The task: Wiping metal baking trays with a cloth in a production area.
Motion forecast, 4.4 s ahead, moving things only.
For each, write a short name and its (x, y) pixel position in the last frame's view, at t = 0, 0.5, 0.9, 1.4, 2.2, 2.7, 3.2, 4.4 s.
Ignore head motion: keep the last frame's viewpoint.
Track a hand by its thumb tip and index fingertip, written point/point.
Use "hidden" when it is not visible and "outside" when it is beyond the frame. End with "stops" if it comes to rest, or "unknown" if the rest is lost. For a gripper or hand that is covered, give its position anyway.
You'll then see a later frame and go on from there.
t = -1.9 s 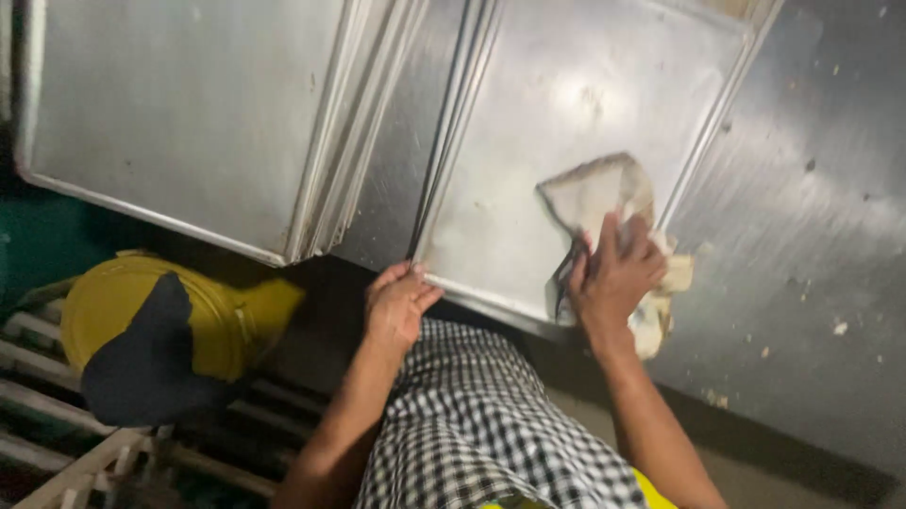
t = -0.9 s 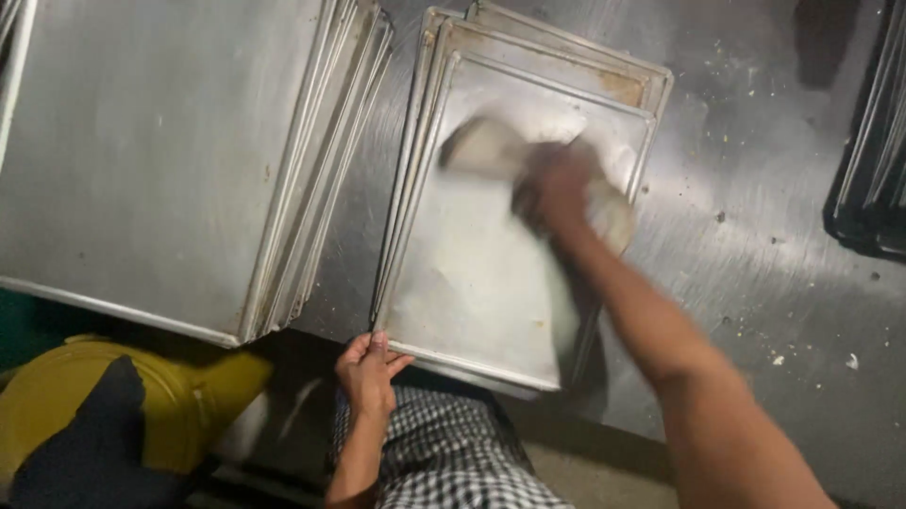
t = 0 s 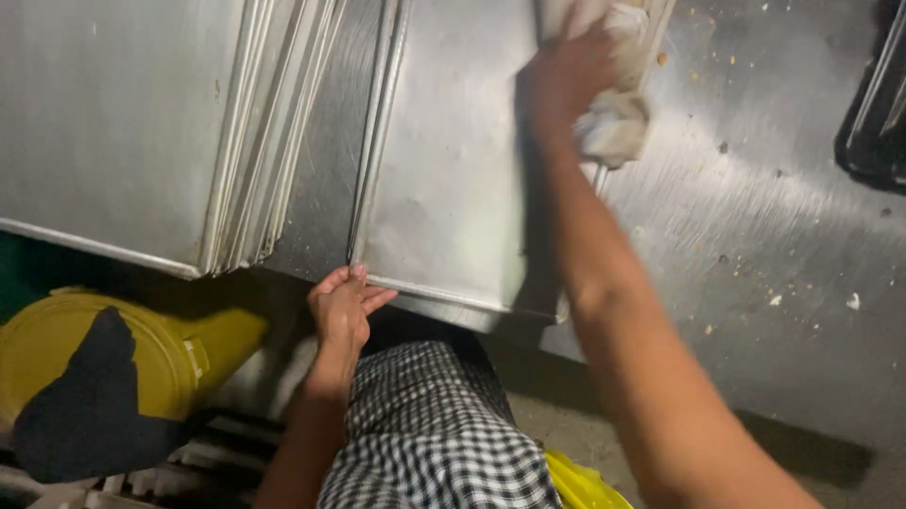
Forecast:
flour-sack cloth: (606, 78) (611, 229) (767, 353) (439, 263) (654, 119) (768, 212) (485, 242) (498, 15)
shiny metal baking tray: (488, 127) (499, 134) (534, 161) (544, 194) (506, 181) (329, 132) (173, 49) (173, 49)
rust-edged metal baking tray: outside outside outside outside outside outside outside (535, 113)
left hand: (359, 266)/(360, 272) (343, 243)/(346, 247) (500, 390)/(484, 388) (431, 303)/(434, 293) (423, 299)/(422, 299) (244, 238)/(207, 247) (73, 278)/(114, 232) (401, 246)/(401, 251)
right hand: (545, 59)/(580, 8) (594, 252)/(619, 226) (765, 345)/(791, 344) (446, 279)/(441, 260) (639, 150)/(653, 111) (747, 220)/(766, 211) (476, 256)/(483, 212) (469, 29)/outside

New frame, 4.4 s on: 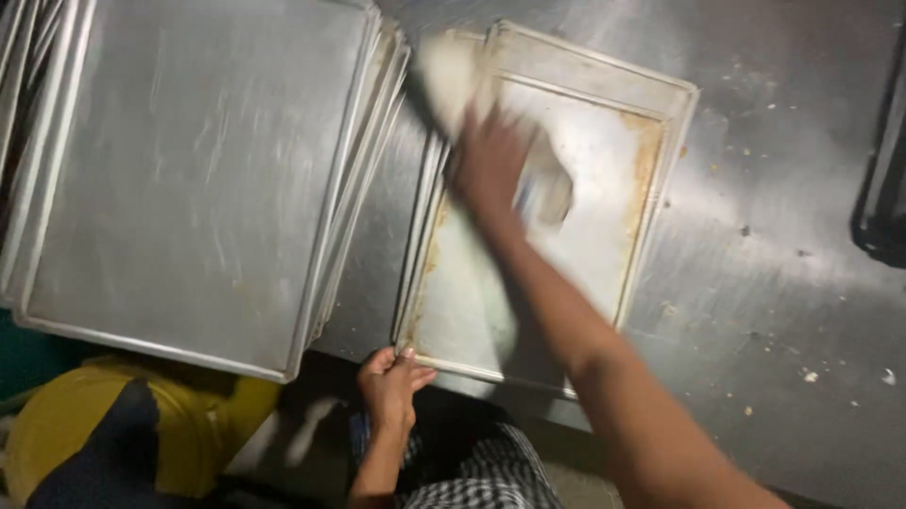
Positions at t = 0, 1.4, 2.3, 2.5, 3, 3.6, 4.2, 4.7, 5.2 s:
flour-sack cloth: (493, 134) (695, 335) (433, 367) (551, 185) (568, 297) (691, 298) (566, 345) (470, 360) (484, 277)
rust-edged metal baking tray: (535, 233) (493, 286) (531, 297) (513, 321) (512, 285) (124, 383) (230, 260) stops
tarnished metal baking tray: (595, 73) (595, 73) (595, 73) (595, 73) (595, 73) (595, 73) (595, 73) (585, 251) (564, 253)
left hand: (411, 349)/(411, 354) (362, 363)/(367, 366) (423, 384)/(427, 367) (428, 403)/(428, 390) (423, 386)/(424, 381) outside (326, 452)/(330, 427) (440, 371)/(440, 373) (437, 375)/(435, 379)
right hand: (464, 147)/(473, 104) (699, 343)/(722, 333) (444, 369)/(429, 334) (539, 205)/(542, 175) (564, 313)/(562, 280) (689, 308)/(713, 298) (562, 364)/(573, 331) (474, 375)/(462, 336) (490, 289)/(487, 249)

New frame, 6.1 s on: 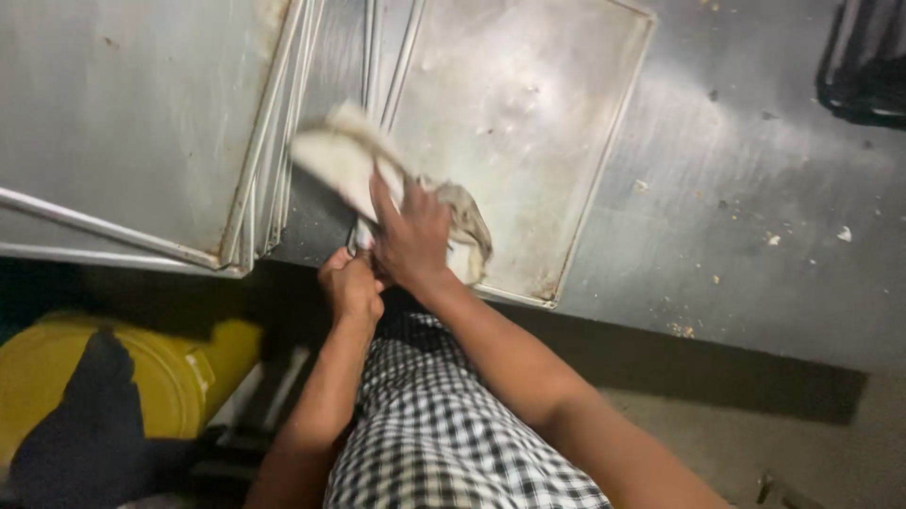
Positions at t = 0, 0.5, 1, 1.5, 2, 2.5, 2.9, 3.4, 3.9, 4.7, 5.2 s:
flour-sack cloth: (389, 191) (386, 204) (681, 279) (656, 263) (541, 102) (541, 219) (772, 258) (474, 194) (463, 222) (365, 244) outside
tarnished metal baking tray: (503, 141) (478, 150) (422, 152) (485, 210) (486, 249) (493, 199) (504, 150) (145, 129) (118, 94) stops
metal baking tray with stained corners: (431, 78) (431, 78) (431, 78) (431, 78) (431, 78) (431, 78) (431, 78) (431, 78) (431, 78) (470, 135) (454, 125)
left hand: (370, 244)/(365, 254) (344, 237)/(342, 242) (292, 217)/(273, 242) (393, 328)/(390, 326) (392, 317)/(398, 315) (404, 317)/(408, 322) (430, 312)/(430, 305) outside (276, 310)/(285, 303) (349, 276)/(352, 271) (351, 278)/(354, 280)
right hand: (396, 217)/(398, 164) (392, 218)/(403, 174) (669, 308)/(690, 289) (634, 300)/(657, 291) (519, 136)/(530, 121) (540, 230)/(552, 214) (820, 262)/(842, 249) (470, 219)/(475, 172) (463, 253)/(457, 201) (356, 273)/(348, 233) outside

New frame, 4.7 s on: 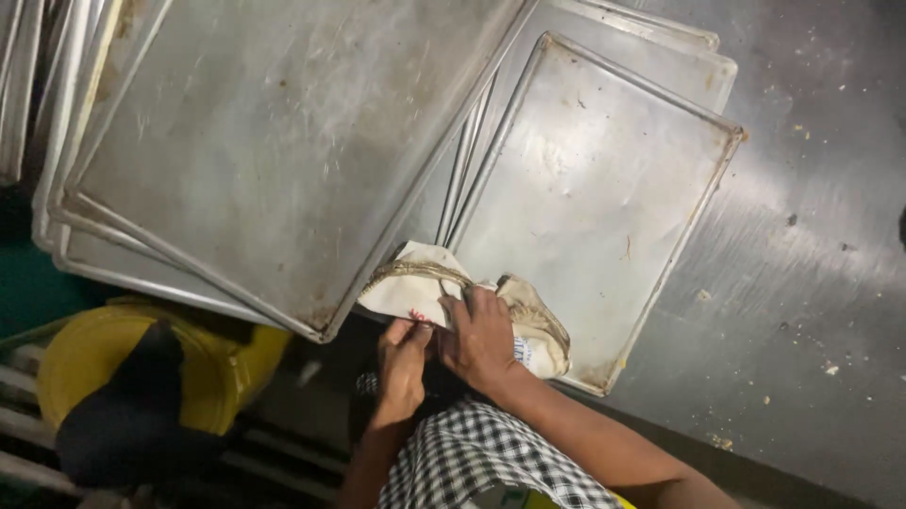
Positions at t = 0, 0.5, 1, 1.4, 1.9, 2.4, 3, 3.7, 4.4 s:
flour-sack cloth: (460, 304) (600, 63) (647, 113) (525, 268) (646, 170) (639, 358) (768, 459) (586, 176) (857, 277)
metal baking tray with stained corners: (587, 212) (577, 203) (583, 211) (583, 215) (558, 207) (541, 214) (529, 325) (526, 280) (537, 286)
left hand: (428, 324)/(430, 319) (430, 328)/(432, 329) (428, 329)/(428, 329) (423, 323)/(426, 326) (415, 323)/(415, 326) (399, 307)/(394, 304) (468, 496)/(470, 494) (432, 383)/(436, 375) (460, 372)/(460, 351)
right hand: (447, 332)/(446, 292) (516, 36)/(537, 16) (632, 138)/(640, 107) (548, 268)/(554, 225) (603, 171)/(645, 133) (625, 370)/(650, 344) (747, 469)/(787, 471) (549, 207)/(578, 186) (839, 290)/(873, 283)

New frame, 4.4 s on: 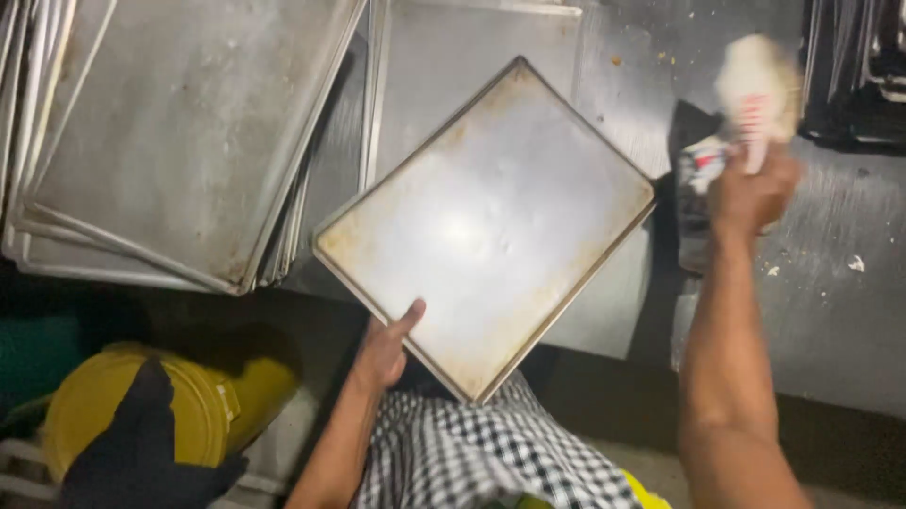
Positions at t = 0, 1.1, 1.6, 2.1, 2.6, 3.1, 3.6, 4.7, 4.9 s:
flour-sack cloth: (736, 141) (490, 228) (459, 250) (392, 229) (402, 262) (449, 79) (546, 60) (392, 265) (537, 147)
metal baking tray with stained corners: (484, 229) (137, 136) (183, 136) stops
pale wide-rimmed metal baking tray: (460, 64) (460, 64) (465, 190) (481, 152) (462, 151) (465, 151) (476, 147) (475, 193) (452, 199)
left hand: (420, 301)/(418, 287) (28, 277)/(63, 237) (373, 294)/(379, 292) (392, 318)/(400, 315) (391, 318)/(389, 304) (391, 302)/(391, 311) (389, 312)/(388, 322) (380, 307)/(375, 310) (370, 303)/(366, 312)
right hand: (727, 157)/(749, 142) (485, 241)/(491, 211) (462, 292)/(460, 249) (393, 261)/(385, 217) (396, 298)/(383, 258) (403, 98)/(400, 55) (540, 77)/(543, 41) (401, 272)/(384, 230) (512, 159)/(535, 150)

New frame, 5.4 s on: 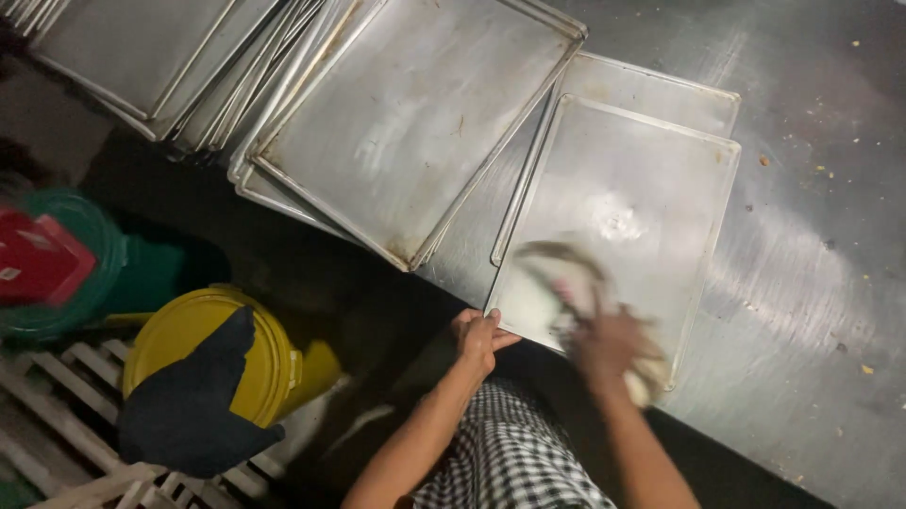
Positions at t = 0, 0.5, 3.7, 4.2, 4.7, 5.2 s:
flour-sack cloth: (592, 311) (838, 401) hidden (630, 240) (631, 176) (631, 176)
pale wide-rimmed metal baking tray: (616, 238) (727, 224) (385, 111) (434, 155) (512, 157) (426, 130)
stack of metal baking trays: (399, 124) (399, 124) (399, 124) (399, 124) (522, 171) (463, 163)
left hand: (495, 314)/(490, 316) (676, 384)/(664, 385) (380, 189)/(384, 192) (374, 271)/(406, 232) (374, 74)/(338, 71) (354, 56)/(361, 54)
right hand: (580, 323)/(599, 283) outside unknown

